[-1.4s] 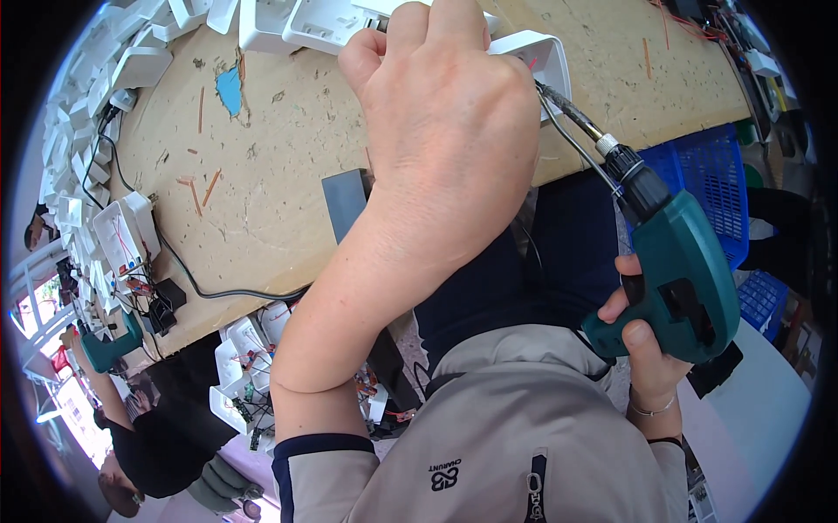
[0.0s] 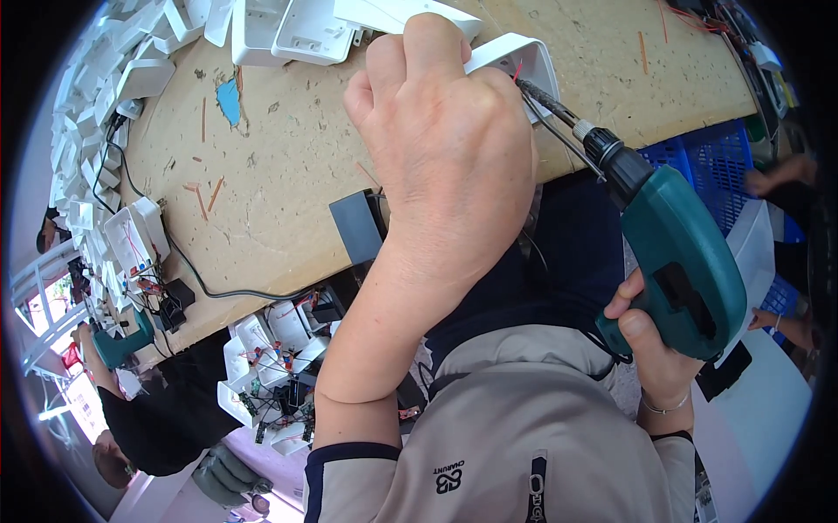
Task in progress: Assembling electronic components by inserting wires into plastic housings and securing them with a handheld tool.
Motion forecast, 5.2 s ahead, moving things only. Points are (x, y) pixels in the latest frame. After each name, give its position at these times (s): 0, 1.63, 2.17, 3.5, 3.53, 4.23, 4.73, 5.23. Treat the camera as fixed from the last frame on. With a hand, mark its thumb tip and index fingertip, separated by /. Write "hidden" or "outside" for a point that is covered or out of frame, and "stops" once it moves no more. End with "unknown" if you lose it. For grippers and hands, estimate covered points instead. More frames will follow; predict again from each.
green soldering gun: (674, 251) (673, 254) (675, 257) (728, 281) (732, 278) (675, 130) (745, 187) (729, 270)
white plastic housing: (508, 73) (510, 74) (511, 74) (509, 80) (509, 78) (506, 92) (494, 87) (512, 73)
black battery module with wires: (356, 225) (359, 227) (359, 228) (357, 230) (356, 230) (360, 231) (357, 229) (375, 224)
left hand: (511, 99)/(496, 97) (511, 99)/(501, 88) (512, 99)/(502, 93) (508, 112)/(491, 97) (514, 114)/(498, 99) (528, 164)/(540, 131) (494, 116)/(493, 103) (502, 97)/(497, 91)
right hand: (621, 317)/(642, 249) (614, 317)/(640, 254) (619, 322)/(649, 237) (686, 352)/(700, 251) (690, 351)/(704, 246) (701, 198)/(613, 106) (748, 271)/(685, 154) (695, 344)/(685, 246)

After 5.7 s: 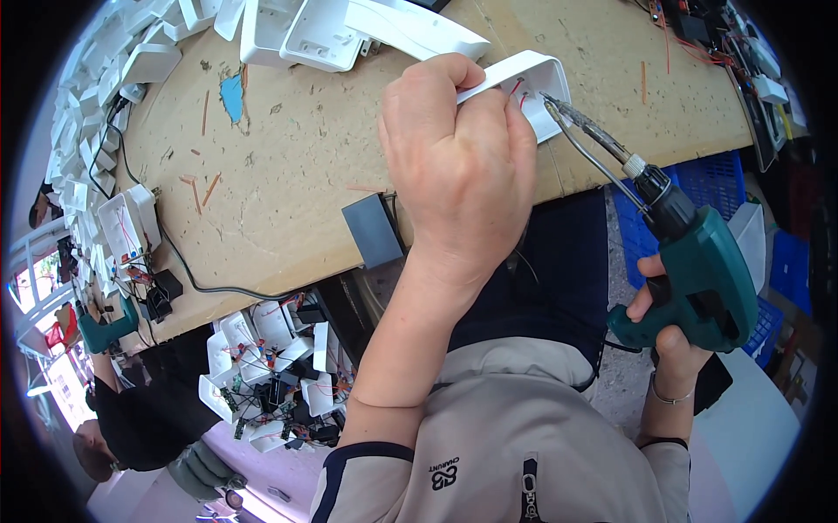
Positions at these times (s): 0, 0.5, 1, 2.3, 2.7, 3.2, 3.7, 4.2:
green soldering gun: (704, 272) (700, 250) (702, 241) (703, 256) (699, 250) (713, 272) (759, 302) (706, 313)
white plastic housing: (517, 94) (517, 95) (520, 95) (520, 94) (519, 94) (519, 94) (457, 112) (492, 127)
black battery module with wires: (373, 230) (372, 230) (374, 228) (374, 229) (374, 229) (375, 227) (335, 254) (338, 249)
left hand: (504, 110)/(500, 106) (510, 111)/(500, 109) (512, 111)/(503, 109) (504, 107)/(505, 101) (513, 113)/(502, 116) (517, 111)/(504, 111) (448, 120)/(438, 109) (475, 143)/(469, 135)
right hand: (663, 340)/(671, 242) (673, 312)/(668, 229) (668, 306)/(667, 227) (661, 320)/(675, 232) (655, 312)/(673, 226) (669, 336)/(684, 243) (719, 362)/(724, 266) (656, 383)/(670, 282)

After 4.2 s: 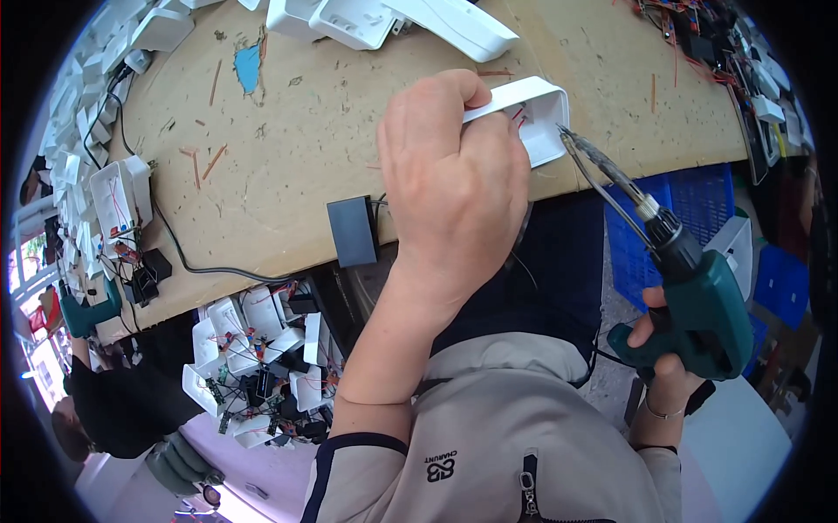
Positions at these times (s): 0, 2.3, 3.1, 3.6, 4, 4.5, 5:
green soldering gun: (704, 307) (688, 285) (711, 297) (726, 273) (726, 263) (729, 269) (734, 290)
white plastic housing: (517, 120) (521, 123) (516, 118) (501, 140) (67, 242) hidden hidden
black battery module with wires: (352, 231) (356, 234) (357, 231) (372, 222) (142, 308) (118, 311) hidden
left hand: (499, 135)/(495, 126) (503, 136)/(497, 135) (509, 143)/(495, 126) (483, 195)/(469, 101) (81, 253)/(69, 239) (82, 190)/(65, 211) (461, 72)/(463, 64)
right hand: (661, 372)/(669, 280) (645, 339)/(654, 269) (666, 359)/(678, 263) (693, 325)/(703, 254) (695, 311)/(705, 240) (701, 322)/(708, 244) (706, 335)/(719, 252)

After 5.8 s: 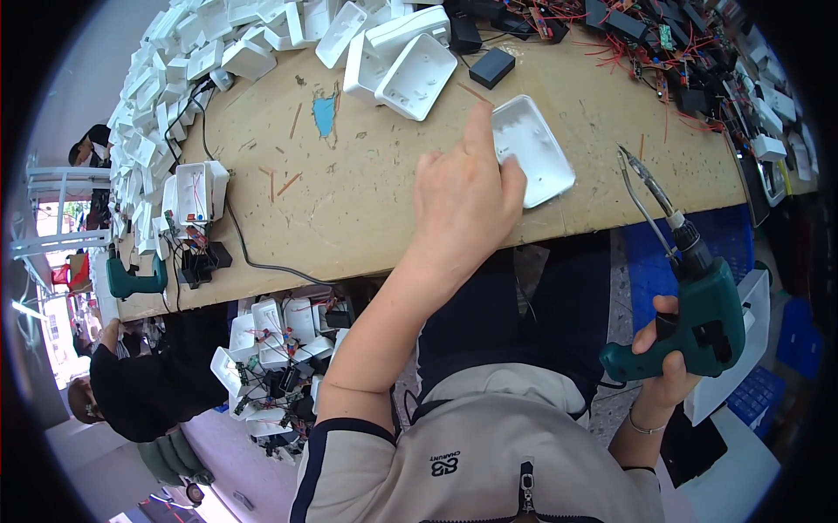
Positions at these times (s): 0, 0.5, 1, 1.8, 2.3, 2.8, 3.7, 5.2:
green soldering gun: (707, 311) (714, 316) (722, 303) (728, 291) (733, 302) (709, 259) (681, 224) (682, 233)
white plastic housing: (528, 150) (575, 183) (573, 181) (573, 181) (573, 181) (573, 181) (574, 181) (539, 182)
black battery module with wires: hidden hidden hidden hidden hidden (320, 154) (347, 187) (418, 236)
left hand: (520, 170)/(483, 120) (548, 168)/(571, 128) (546, 84)/(543, 45) (513, 20)/(513, 14) (378, 25)/(386, 13) (286, 118)/(290, 96) (440, 186)/(442, 173) (532, 240)/(537, 230)
right hand: (676, 352)/(694, 282) (685, 354)/(700, 290) (696, 338)/(706, 283) (706, 318)/(717, 272) (710, 330)/(722, 280) (692, 303)/(688, 238) (674, 254)/(660, 196) (682, 278)/(649, 217)

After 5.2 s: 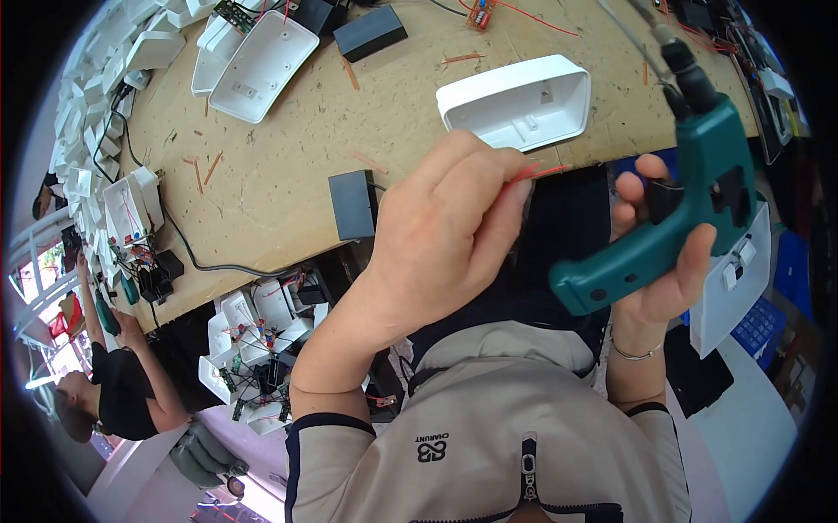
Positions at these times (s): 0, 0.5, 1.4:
green soldering gun: (711, 173) (736, 242) (694, 298)
white plastic housing: (515, 103) (515, 103) (536, 98)
left hand: (514, 184)/(521, 171) (507, 198)/(522, 177) (519, 109)/(511, 99)
right hand: (715, 231)/(665, 146) (705, 303)/(697, 192) (642, 347)/(664, 267)

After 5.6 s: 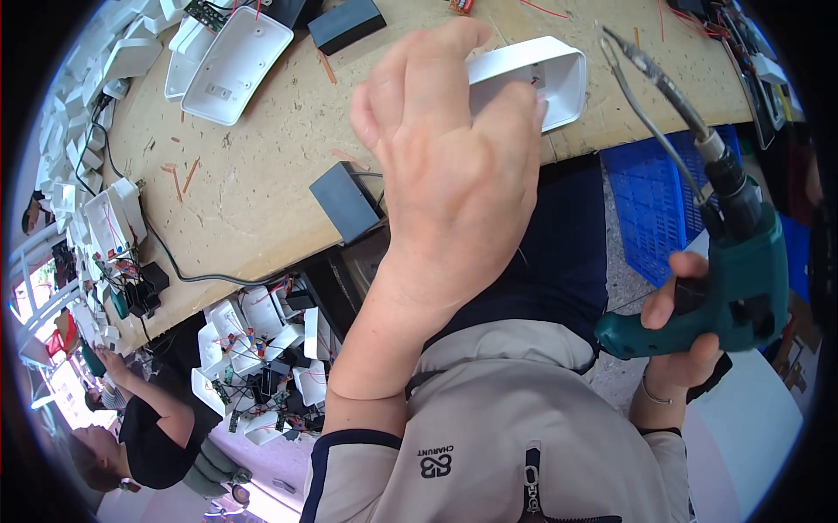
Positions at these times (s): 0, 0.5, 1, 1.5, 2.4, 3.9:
green soldering gun: (744, 277) (699, 153) (741, 178) (721, 299) (714, 250) (714, 256)
white plastic housing: hidden (512, 80) (512, 80) (534, 81) stops
right hand: (705, 344)/(702, 235) (723, 237)/(634, 119) (743, 261)/(672, 144) (682, 356)/(685, 261) (680, 314)/(677, 231) (665, 318)/(678, 238)

